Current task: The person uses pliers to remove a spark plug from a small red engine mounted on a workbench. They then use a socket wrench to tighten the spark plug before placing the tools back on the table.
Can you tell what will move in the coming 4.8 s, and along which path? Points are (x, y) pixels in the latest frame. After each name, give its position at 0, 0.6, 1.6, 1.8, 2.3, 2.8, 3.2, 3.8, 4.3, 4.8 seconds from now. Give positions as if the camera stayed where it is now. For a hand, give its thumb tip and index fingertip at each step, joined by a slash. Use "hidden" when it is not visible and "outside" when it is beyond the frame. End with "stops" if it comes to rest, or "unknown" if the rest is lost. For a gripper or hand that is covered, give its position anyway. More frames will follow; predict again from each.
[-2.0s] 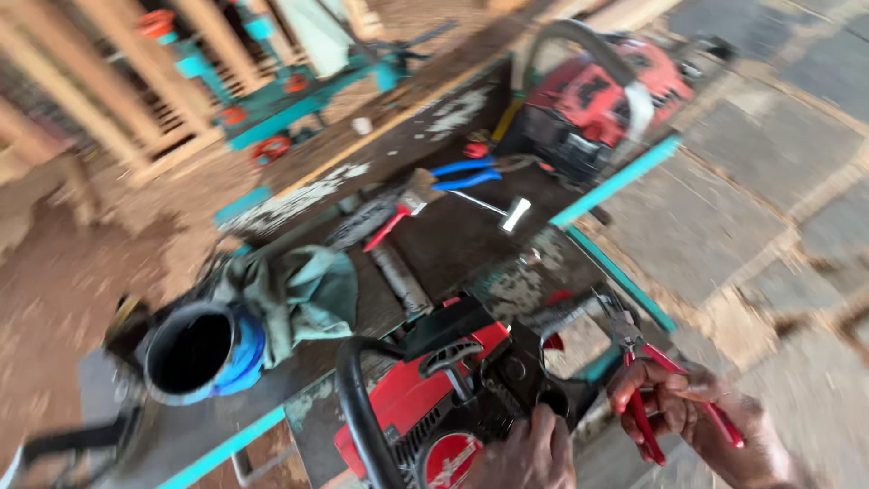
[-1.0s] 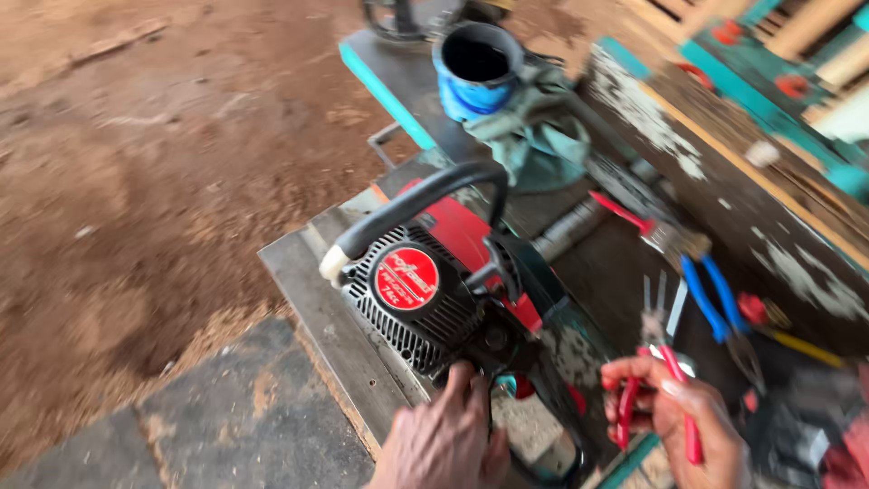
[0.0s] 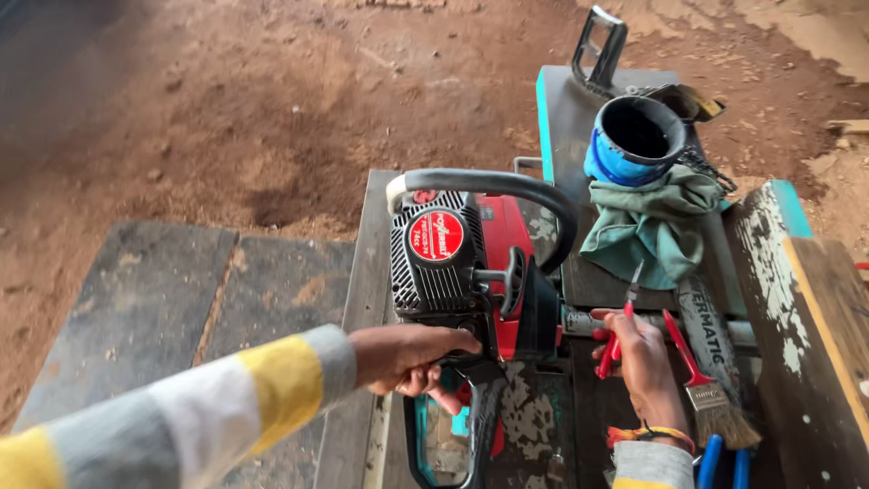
red-handled needle-nose pliers: (623, 321) (620, 292) (633, 291) (638, 288) (641, 279) (615, 267) (563, 295) (546, 293) (544, 301) (509, 312)
left hand: (472, 349)/(456, 372) (459, 364)/(461, 372) (433, 331)/(457, 364) (436, 335)/(456, 356) (430, 360)/(431, 367) (461, 371)/(457, 357) (481, 378)/(464, 346) (483, 376)/(469, 354) (480, 379)/(467, 350) (480, 374)/(467, 346)
right hand: (615, 315)/(594, 314) (616, 287)/(591, 290) (633, 285)/(604, 288) (638, 283)/(607, 287) (647, 285)/(613, 281) (640, 291)/(612, 242) (612, 302)/(544, 261) (596, 304)/(524, 269) (588, 319)/(538, 273) (533, 330)/(511, 287)

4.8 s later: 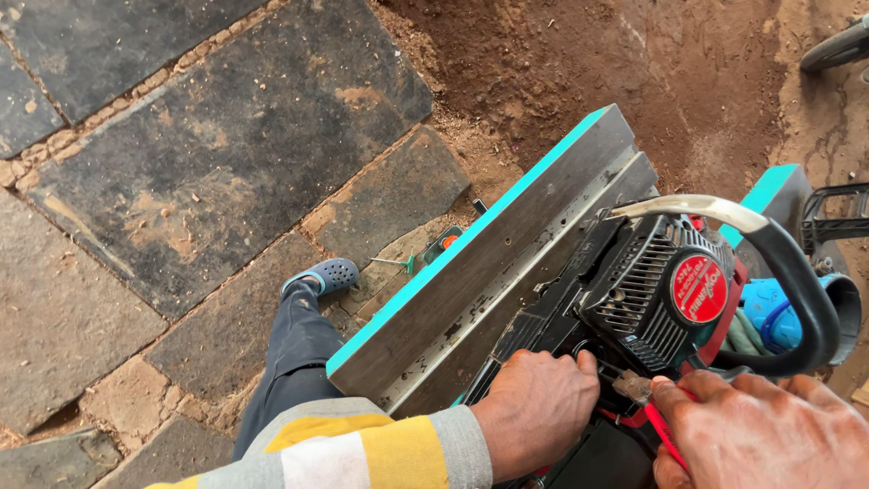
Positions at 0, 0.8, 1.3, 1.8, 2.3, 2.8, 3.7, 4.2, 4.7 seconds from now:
red-handled needle-nose pliers: (650, 402) (653, 408) (649, 426) (633, 425) (614, 425) (613, 438) (628, 405) (637, 384) (631, 383)
left hand: (566, 411)/(564, 370) (584, 410)/(573, 378) (579, 413)/(563, 386) (568, 407)/(561, 377) (565, 404)/(561, 365) (567, 402)/(553, 377) (559, 403)/(562, 358) (565, 393)/(571, 347) (564, 401)/(562, 364)
right hand: (682, 456)/(667, 382) (678, 444)/(675, 395) (673, 459)/(669, 424) unknown

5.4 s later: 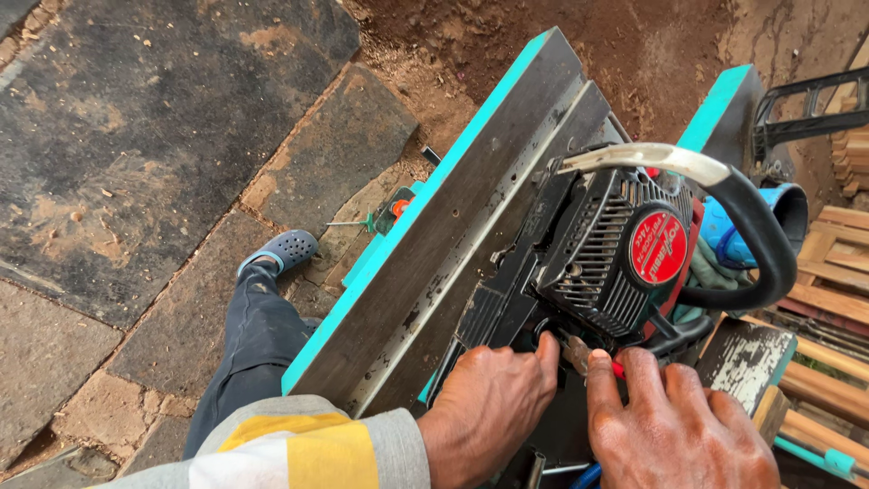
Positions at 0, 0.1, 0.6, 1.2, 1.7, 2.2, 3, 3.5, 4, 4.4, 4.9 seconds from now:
red-handled needle-nose pliers: (588, 364) (588, 365) (592, 378) (611, 413) (627, 414) (625, 415) (640, 429) (692, 450) (607, 403) (598, 383) (598, 383)
left hand: (521, 402)/(537, 335) (520, 405)/(540, 334) (495, 412)/(515, 343) (533, 358)/(538, 338) (557, 353)/(573, 333) (560, 332)/(557, 323) (532, 332)/(540, 320) (531, 328)/(541, 318) (560, 323)/(565, 314) (549, 313)/(556, 304) (552, 317)/(557, 309)
right hand: (615, 404)/(616, 355) (614, 403)/(614, 357) (628, 423)/(615, 378) (613, 452)/(606, 404) (611, 446)/(604, 398) (589, 440)/(596, 396) (579, 437)/(598, 393) (609, 451)/(636, 420) (596, 392)/(581, 393) (580, 412)/(577, 405) (522, 431)/(529, 435)

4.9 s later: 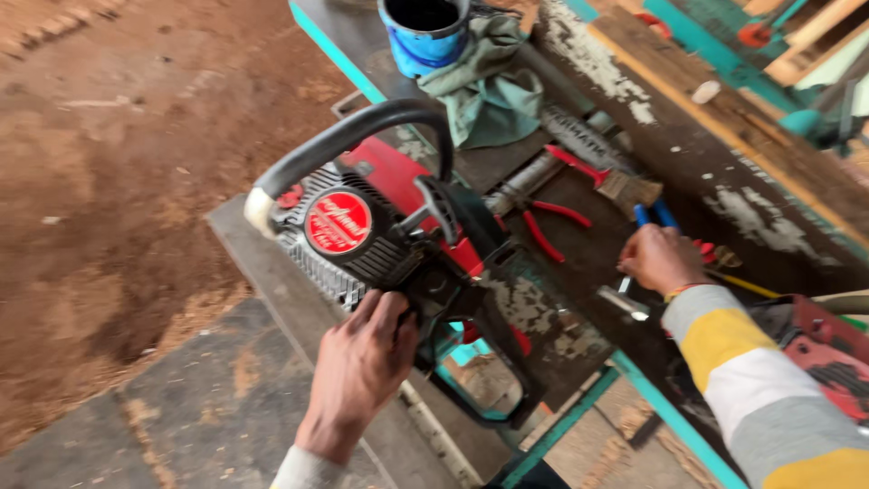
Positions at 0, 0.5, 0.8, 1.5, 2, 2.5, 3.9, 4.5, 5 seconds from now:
left hand: (408, 322)/(400, 319) (406, 321)/(406, 316) (391, 316)/(392, 314) (444, 355)/(405, 325) (446, 337)/(417, 326) (453, 330)/(428, 310) (470, 303)/(466, 310) (461, 304)/(465, 314) (424, 293)/(437, 317)
right hand: (620, 269)/(629, 260) (624, 239)/(638, 244) (632, 262)/(629, 259) (579, 273)/(577, 264) (586, 238)/(589, 232) (475, 282)/(471, 274) (492, 280)/(486, 268) (496, 283)/(489, 278) (553, 240)/(551, 232)

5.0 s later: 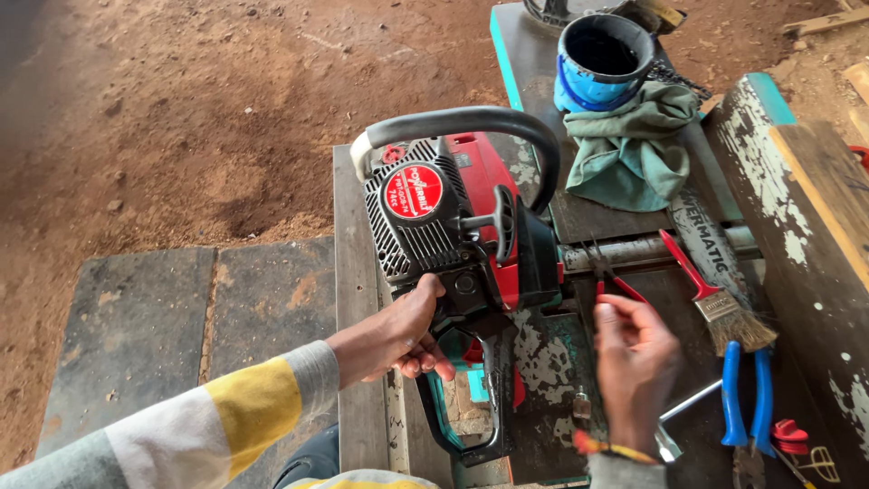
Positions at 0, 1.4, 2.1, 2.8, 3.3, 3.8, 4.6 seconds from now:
red-handled needle-nose pliers: (607, 280) (634, 290) (662, 300) (643, 278) (589, 297) (538, 276) (548, 289)
left hand: (437, 289)/(441, 320) (477, 335)/(456, 355) (467, 350)/(432, 341) (468, 311)/(461, 328) (469, 258)/(484, 308) (458, 327)/(453, 345) (453, 359)/(451, 331)
right hand: (602, 310)/(605, 301) (625, 320)/(666, 288) (661, 307)/(659, 309) (691, 312)/(634, 281) (640, 347)/(608, 300) (579, 333)/(579, 262) (649, 332)/(568, 248)

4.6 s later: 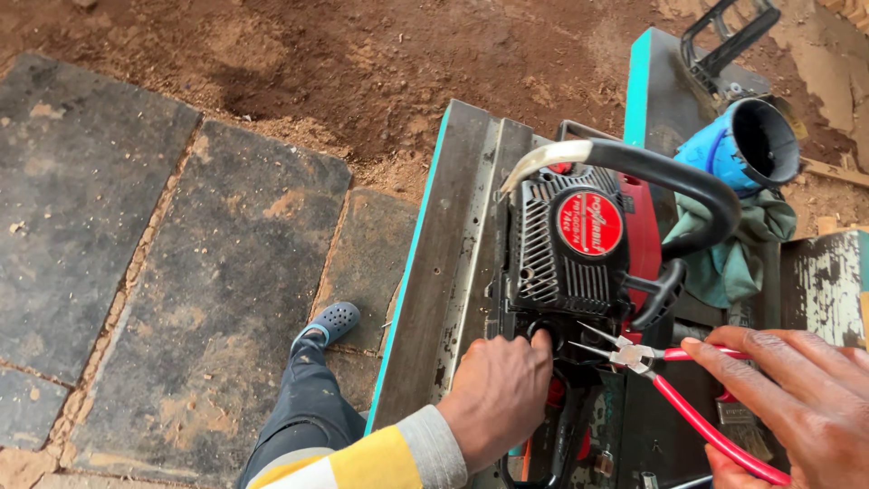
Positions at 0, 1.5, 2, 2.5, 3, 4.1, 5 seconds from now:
red-handled needle-nose pliers: (660, 369) (649, 358) (645, 355) (640, 352) (631, 343) (616, 350) (599, 362)
left hand: (523, 386)/(524, 354) (531, 385)/(537, 380) (566, 371)/(527, 376) (540, 376)/(515, 339) (532, 359)/(520, 337) (519, 358)/(531, 322) (518, 369)/(530, 321)
right hand: (733, 447)/(698, 343) (732, 420)/(656, 322) (709, 425)/(657, 322) (705, 422)/(656, 322) (703, 416)/(649, 313) (693, 421)/(632, 312) (645, 439)/(653, 354)

